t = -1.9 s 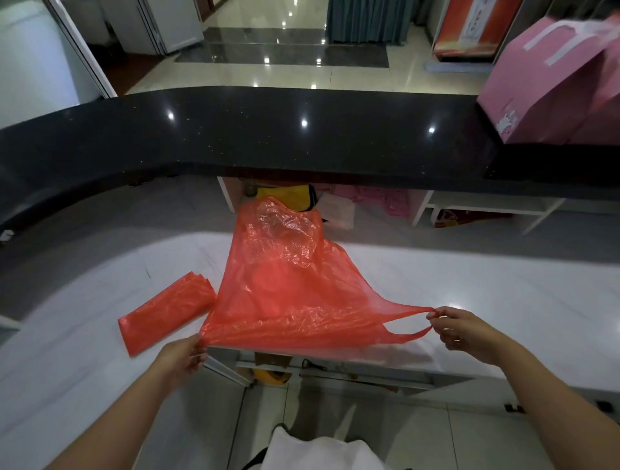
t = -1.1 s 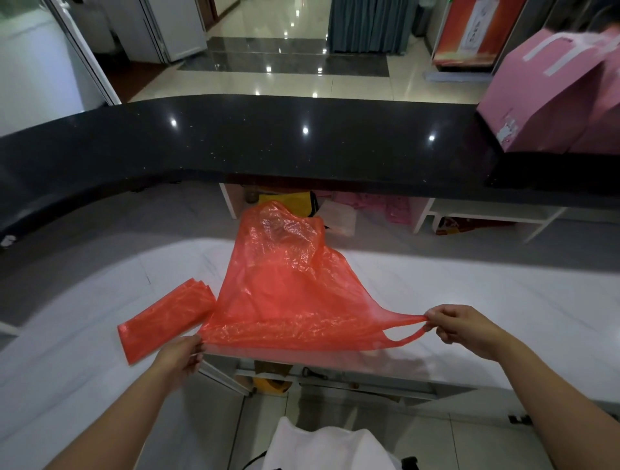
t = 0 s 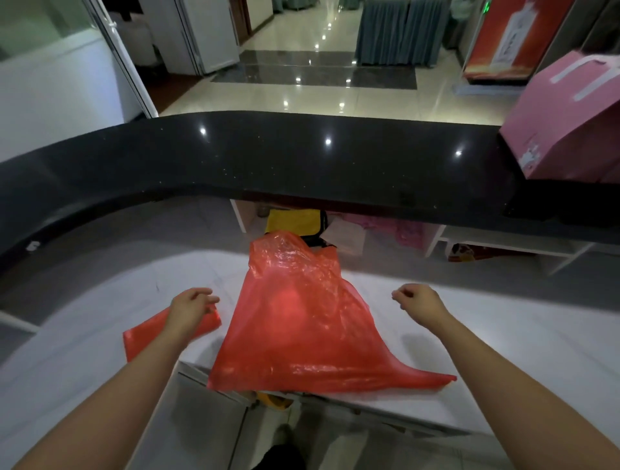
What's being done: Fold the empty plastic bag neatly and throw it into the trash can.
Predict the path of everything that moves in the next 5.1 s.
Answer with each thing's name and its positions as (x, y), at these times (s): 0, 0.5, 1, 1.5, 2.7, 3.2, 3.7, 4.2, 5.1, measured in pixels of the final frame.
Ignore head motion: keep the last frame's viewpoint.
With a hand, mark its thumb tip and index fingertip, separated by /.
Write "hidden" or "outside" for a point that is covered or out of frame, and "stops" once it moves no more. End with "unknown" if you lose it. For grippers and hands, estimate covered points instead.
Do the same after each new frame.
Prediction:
red plastic bag with handles: (295, 328) (295, 324) (301, 324) (307, 319) (320, 319) (321, 319) (325, 322) (321, 324) (304, 328)
left hand: (202, 298)/(212, 295) (309, 221)/(309, 229) (321, 244)/(309, 251) (317, 232)/(312, 244) (355, 240)/(352, 245) (302, 218)/(297, 231) (269, 256)/(281, 244) (256, 254)/(258, 252) (231, 243)/(234, 242)
right hand: (395, 295)/(397, 306) (326, 254)/(329, 263) (350, 267)/(346, 277) (339, 285)/(336, 262) (368, 269)/(376, 266) (394, 267)/(396, 278) (401, 266)/(395, 273) (428, 269)/(419, 275) (440, 282)/(440, 271)

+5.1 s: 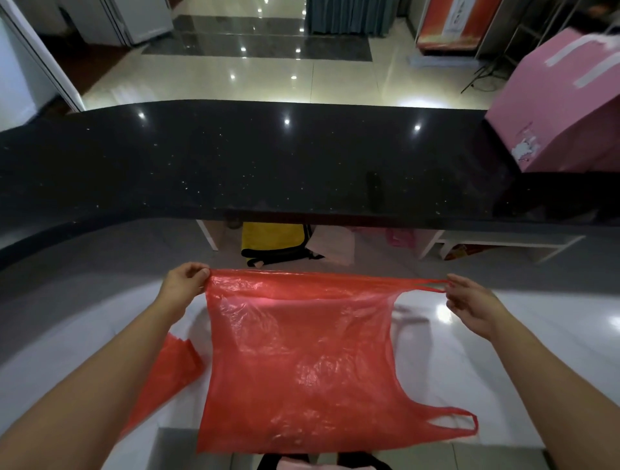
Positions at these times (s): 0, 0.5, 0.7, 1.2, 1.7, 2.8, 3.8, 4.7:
red plastic bag with handles: (305, 360) (306, 359) (320, 355) (335, 355) (377, 363) (342, 365) (346, 354) (358, 349)
left hand: (205, 272)/(208, 271) (215, 266)/(219, 269) (241, 259)/(244, 259) (283, 274)/(284, 266) (270, 334)/(270, 338) (318, 302)/(313, 285) (328, 342)/(323, 317) (327, 368)/(333, 342)
right hand: (446, 292)/(445, 279) (450, 284)/(451, 299) (396, 266)/(405, 262) (303, 254)/(303, 256) (385, 242)/(384, 243) (339, 300)/(341, 284) (341, 343)/(346, 319) (364, 382)/(363, 354)

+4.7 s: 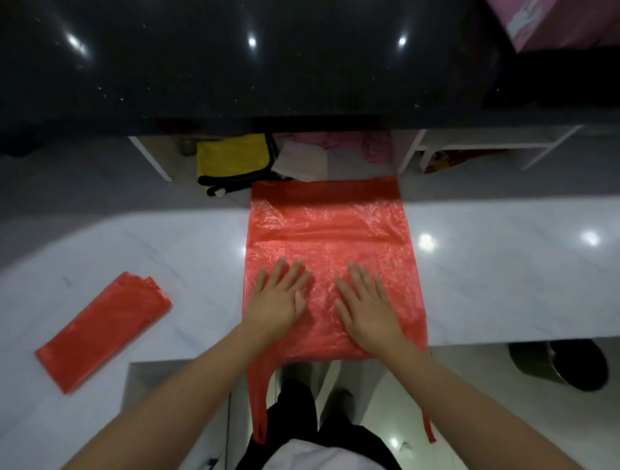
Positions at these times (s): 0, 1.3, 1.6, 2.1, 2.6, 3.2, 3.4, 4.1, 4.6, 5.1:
red plastic bag with handles: (331, 269) (401, 280) (401, 273) (339, 278) (360, 268) (372, 269) (367, 268) (349, 283) (322, 323) (336, 310)
left hand: (299, 290)/(306, 265) (330, 324)/(328, 300) (321, 272)/(326, 256) (297, 352)/(299, 327) (309, 321)/(312, 297) (300, 292)/(296, 281) (329, 350)/(323, 306) (267, 365)/(270, 334) (257, 388)/(275, 381) (307, 308)/(306, 304)
right hand: (338, 299)/(338, 274) (445, 337)/(444, 329) (411, 352)/(409, 352) (331, 342)/(332, 339) (390, 317)/(393, 299) (388, 322)/(391, 309) (386, 346)/(380, 300) (368, 363)/(354, 334) (327, 313)/(315, 284) (398, 283)/(391, 264)

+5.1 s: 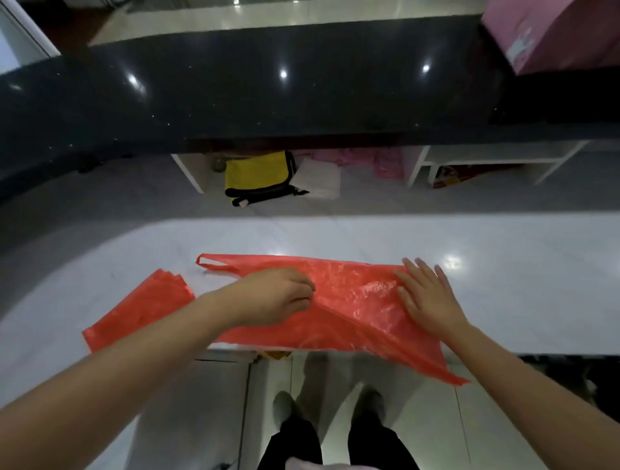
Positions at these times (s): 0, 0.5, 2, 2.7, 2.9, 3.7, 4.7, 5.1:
red plastic bag with handles: (339, 308) (344, 306) (348, 299) (341, 300) (338, 300) (340, 301) (348, 307) (343, 307)
left hand: (309, 300)/(310, 298) (331, 267)/(327, 270) (325, 272)/(331, 263) (399, 260)/(394, 259) (398, 256)/(393, 259) (394, 260)/(391, 261) (340, 308)/(335, 284) (292, 305)/(283, 280)
right hand: (401, 287)/(396, 271) (459, 270)/(431, 274) (434, 268)/(433, 271) (423, 262)/(426, 269) (446, 262)/(442, 274) (441, 328)/(439, 331) (355, 297)/(352, 274) (376, 294)/(379, 268)

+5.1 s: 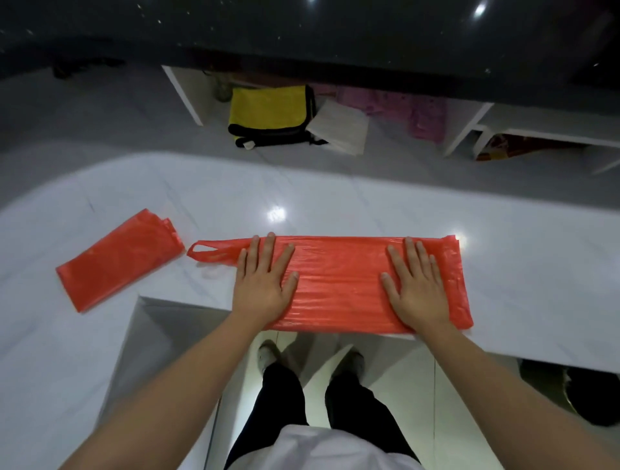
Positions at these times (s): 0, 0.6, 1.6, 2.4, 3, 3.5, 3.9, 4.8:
red plastic bag with handles: (349, 283) (345, 287) (338, 287) (360, 287) (342, 278) (327, 270) (346, 271) (335, 257)
left hand: (292, 272)/(285, 242) (220, 248)/(230, 232) (244, 236)/(239, 227) (261, 244)/(252, 229) (250, 240)/(248, 243) (248, 210)/(242, 214) (323, 192)/(320, 191) (393, 268)/(398, 254)
right hand: (387, 273)/(396, 245) (352, 256)/(355, 236) (268, 264)/(270, 238) (293, 280)/(298, 252) (331, 262)/(340, 235) (350, 259)/(360, 232) (399, 265)/(400, 252) (429, 279)/(420, 269)

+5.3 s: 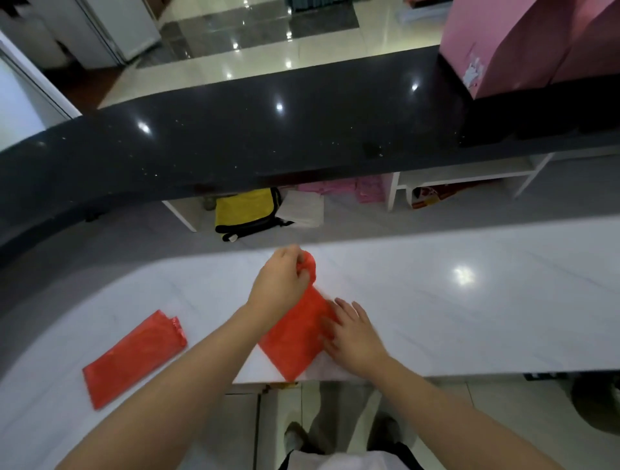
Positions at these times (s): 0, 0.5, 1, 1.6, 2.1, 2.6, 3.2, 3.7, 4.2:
red plastic bag with handles: (295, 328) (287, 318) (280, 323) (299, 315) (305, 312) (308, 309) (312, 312) stops
left hand: (300, 271)/(303, 266) (215, 289)/(213, 286) (203, 309)/(199, 309) (307, 285)/(306, 272) (338, 290)/(331, 285) (325, 274)/(322, 272) (336, 285)/(335, 283) (326, 336)/(320, 302) (312, 329)/(308, 300)
right hand: (323, 334)/(321, 321) (338, 297)/(345, 287) (266, 324)/(271, 299) (355, 325)/(348, 315) (361, 336)/(354, 316) (364, 358)/(354, 344) (361, 358)/(355, 341) (335, 326)/(333, 310) (323, 303)/(323, 283)

